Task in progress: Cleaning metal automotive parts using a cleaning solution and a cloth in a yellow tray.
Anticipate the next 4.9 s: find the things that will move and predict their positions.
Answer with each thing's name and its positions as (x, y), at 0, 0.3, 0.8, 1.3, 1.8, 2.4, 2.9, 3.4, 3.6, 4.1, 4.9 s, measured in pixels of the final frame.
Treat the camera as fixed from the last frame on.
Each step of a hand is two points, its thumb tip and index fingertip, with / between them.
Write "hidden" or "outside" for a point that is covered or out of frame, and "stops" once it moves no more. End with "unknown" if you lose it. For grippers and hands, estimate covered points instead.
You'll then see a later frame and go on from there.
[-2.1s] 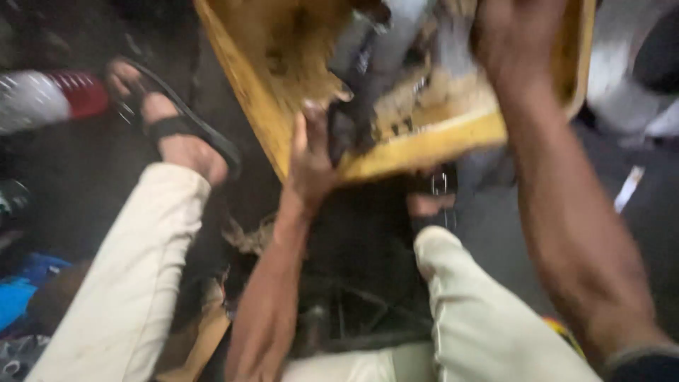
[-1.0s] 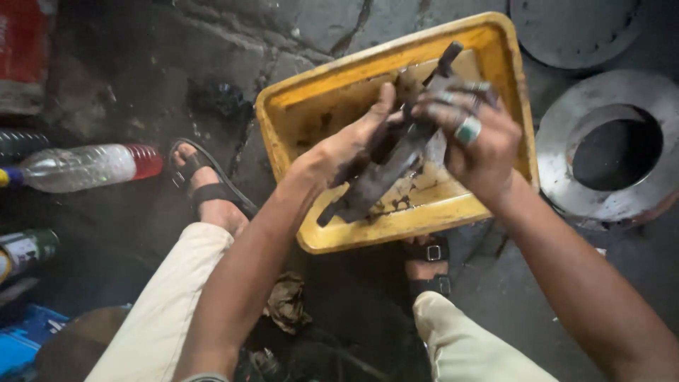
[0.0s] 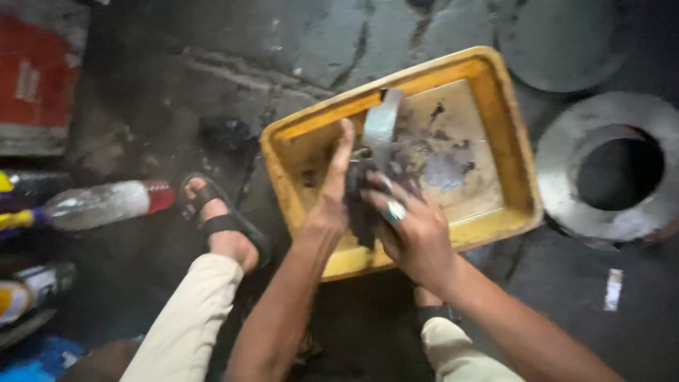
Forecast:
ring-shaped metal clutch pressure plate: (373, 164) (375, 166) (367, 163) (373, 163) (371, 170) (368, 172) (369, 174) (363, 177) (359, 178) (348, 177) (343, 178)
dark greasy cleaning rag: (368, 189) (373, 196) (388, 186) (383, 191) (390, 213) (386, 205) (385, 216) (421, 150) (455, 158) (451, 158) (462, 168)
left hand: (339, 122)/(389, 149) (339, 126)/(388, 152) (333, 125)/(377, 155) (337, 131)/(387, 150) (342, 140)/(383, 161) (341, 145)/(376, 157) (340, 151)/(376, 152) (328, 150)/(368, 150) (324, 150)/(367, 156) (310, 154)/(356, 153) (302, 154)/(351, 155)
right hand: (379, 213)/(365, 189) (386, 196)/(371, 182) (374, 194)/(372, 174) (376, 193)/(380, 174) (381, 217)/(380, 195) (378, 202)/(375, 181) (386, 219)/(375, 198) (422, 128)/(418, 126) (491, 118)/(455, 126) (445, 147)/(440, 150) (472, 124)/(470, 148)

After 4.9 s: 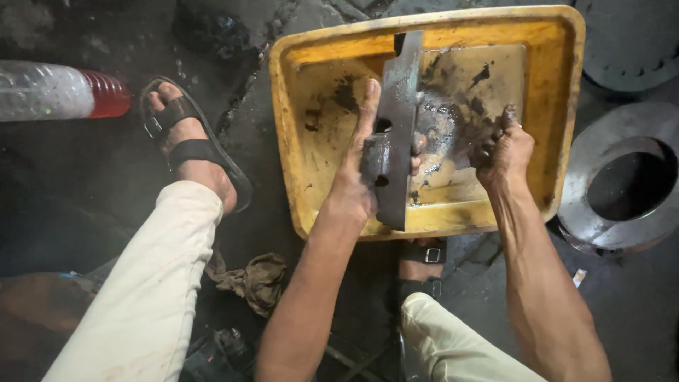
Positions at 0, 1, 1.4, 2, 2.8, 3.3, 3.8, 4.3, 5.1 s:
ring-shaped metal clutch pressure plate: (396, 133) (392, 130) (392, 131) (393, 134) (380, 128) (383, 124) (397, 122) (387, 130) (382, 126)
dark greasy cleaning rag: (486, 149) (508, 155) (498, 157) (493, 138) (479, 142) (488, 125) (429, 85) (427, 59) (395, 214)
left hand: (363, 87)/(415, 105) (360, 85)/(409, 109) (359, 87)/(405, 116) (342, 95)/(414, 97) (282, 140)/(306, 95) (353, 126)/(333, 87) (349, 132)/(341, 107) (324, 123)/(330, 112) (307, 120)/(320, 106)
right hand: (514, 104)/(503, 129) (524, 133)/(515, 133) (503, 126)/(498, 127) (500, 98)/(484, 92) (511, 97)/(497, 126) (508, 107)/(499, 106) (432, 97)/(436, 67) (413, 81)/(419, 50) (388, 233)/(388, 208)

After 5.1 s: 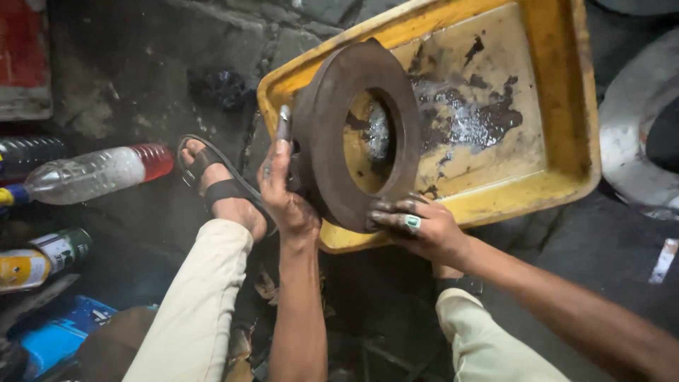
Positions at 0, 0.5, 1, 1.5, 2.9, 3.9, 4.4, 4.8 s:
ring-shaped metal clutch pressure plate: (358, 136) (356, 138) (363, 132) (359, 139) (387, 136) (396, 140) (395, 140) (389, 138)
dark greasy cleaning rag: (384, 218) (393, 73) (361, 224) (406, 114) (468, 117) (478, 140) (475, 129) (404, 125)
left hand: (277, 151)/(293, 133) (285, 150)/(295, 134) (298, 154)/(299, 134) (314, 141)/(318, 100) (347, 139)/(344, 119) (363, 129)/(368, 100) (352, 127)/(358, 96) (347, 124)/(358, 100)
right hand: (384, 236)/(371, 214) (384, 83)/(384, 72) (366, 234)/(363, 211) (428, 144)/(406, 136) (460, 126)/(463, 107) (479, 149)/(480, 147) (475, 132)/(473, 115) (412, 134)/(408, 107)

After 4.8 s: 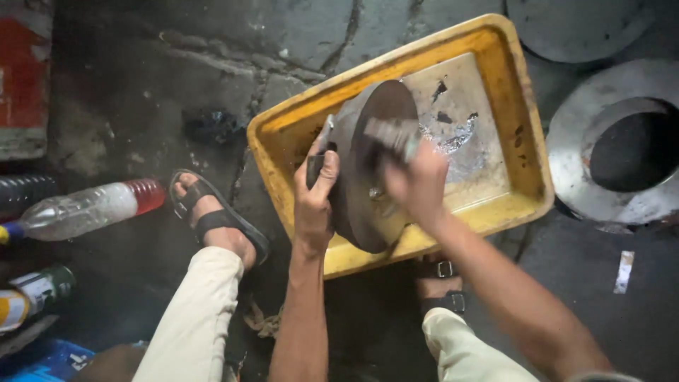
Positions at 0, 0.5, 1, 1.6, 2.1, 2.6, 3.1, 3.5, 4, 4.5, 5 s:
ring-shaped metal clutch pressure plate: (371, 166) (373, 162) (374, 156) (390, 153) (397, 151) (394, 160) (383, 159) (394, 160) (388, 155) (384, 156) (381, 161)
dark greasy cleaning rag: (384, 154) (381, 164) (374, 192) (451, 120) (378, 210) (409, 146) (378, 177) (390, 202) (400, 176) (408, 179) (417, 161)
left hand: (334, 154)/(343, 133) (321, 150)/(332, 130) (311, 146)/(326, 131) (383, 136)/(372, 102) (370, 162)/(385, 104) (360, 176)/(390, 117) (402, 209)/(382, 122) (401, 207)/(385, 118) (403, 200)/(360, 109) (390, 195)/(377, 126) (388, 198)/(384, 125)
right hand: (391, 161)/(387, 138) (386, 175)/(366, 154) (376, 195)/(358, 175) (449, 131)/(448, 102) (381, 238)/(377, 216) (405, 152)/(400, 133) (383, 168)/(367, 149) (391, 218)/(369, 202) (410, 186)/(391, 168) (416, 185)/(394, 183) (421, 156)/(400, 144)

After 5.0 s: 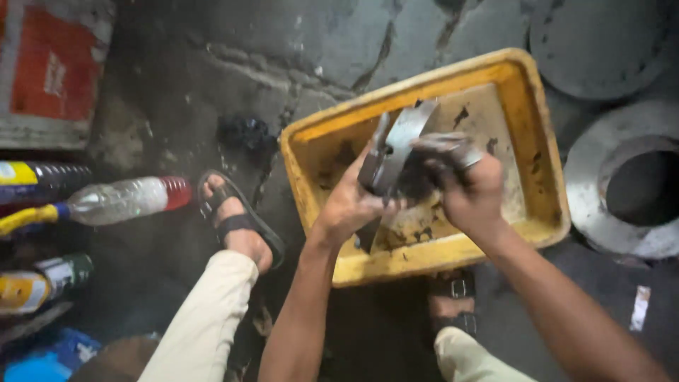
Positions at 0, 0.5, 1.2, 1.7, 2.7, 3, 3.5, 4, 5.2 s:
ring-shaped metal clutch pressure plate: (390, 172) (391, 173) (388, 163) (407, 160) (354, 180) (350, 184) (349, 175) (350, 181) (353, 182)
dark greasy cleaning rag: (424, 173) (453, 156) (486, 157) (459, 126) (346, 220) (366, 243) (353, 227) (400, 193) (397, 160)
left hand: (396, 206)/(396, 139) (369, 219)/(371, 175) (379, 205)/(372, 185) (367, 181)/(390, 131) (307, 181)/(325, 163) (301, 182)/(313, 162) (292, 176)/(321, 157) (311, 181)/(316, 165) (352, 177)/(337, 151)
right hand: (429, 169)/(409, 156) (496, 132)/(492, 115) (502, 133)/(487, 113) (447, 141)/(437, 130) (352, 225)/(340, 202) (384, 254)/(358, 235) (368, 238)/(345, 225) (389, 207)/(381, 194) (402, 169)/(393, 154)

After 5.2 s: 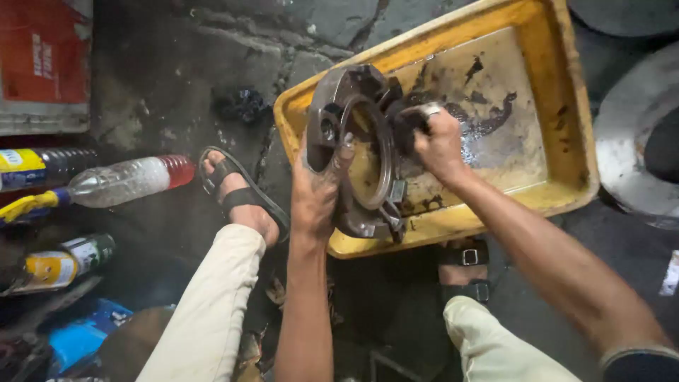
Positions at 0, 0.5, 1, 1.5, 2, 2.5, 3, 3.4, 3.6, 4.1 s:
ring-shaped metal clutch pressure plate: (355, 152) (371, 148) (357, 148) (356, 147) (364, 145) (365, 152) (366, 155) (357, 152) (364, 161) (360, 166)
dark greasy cleaning rag: (408, 125) (412, 164) (375, 112) (398, 151) (381, 117) (378, 101) (383, 106) (365, 112) (411, 85) (382, 82)
left hand: (353, 146)/(338, 118) (365, 149)/(349, 112) (353, 144)/(340, 110) (350, 144)/(336, 111) (347, 154)/(338, 117) (365, 157)/(341, 112) (356, 156)/(343, 120) (357, 168)/(340, 116) (359, 170)/(339, 115) (364, 190)/(346, 125)
right hand: (415, 135)/(403, 118) (411, 172)/(401, 165) (382, 119)/(373, 108) (390, 144)/(386, 137) (378, 124)/(372, 111) (381, 111)/(368, 93) (393, 110)/(375, 92) (382, 115)/(359, 100) (401, 89)/(384, 74) (394, 93)/(363, 90)

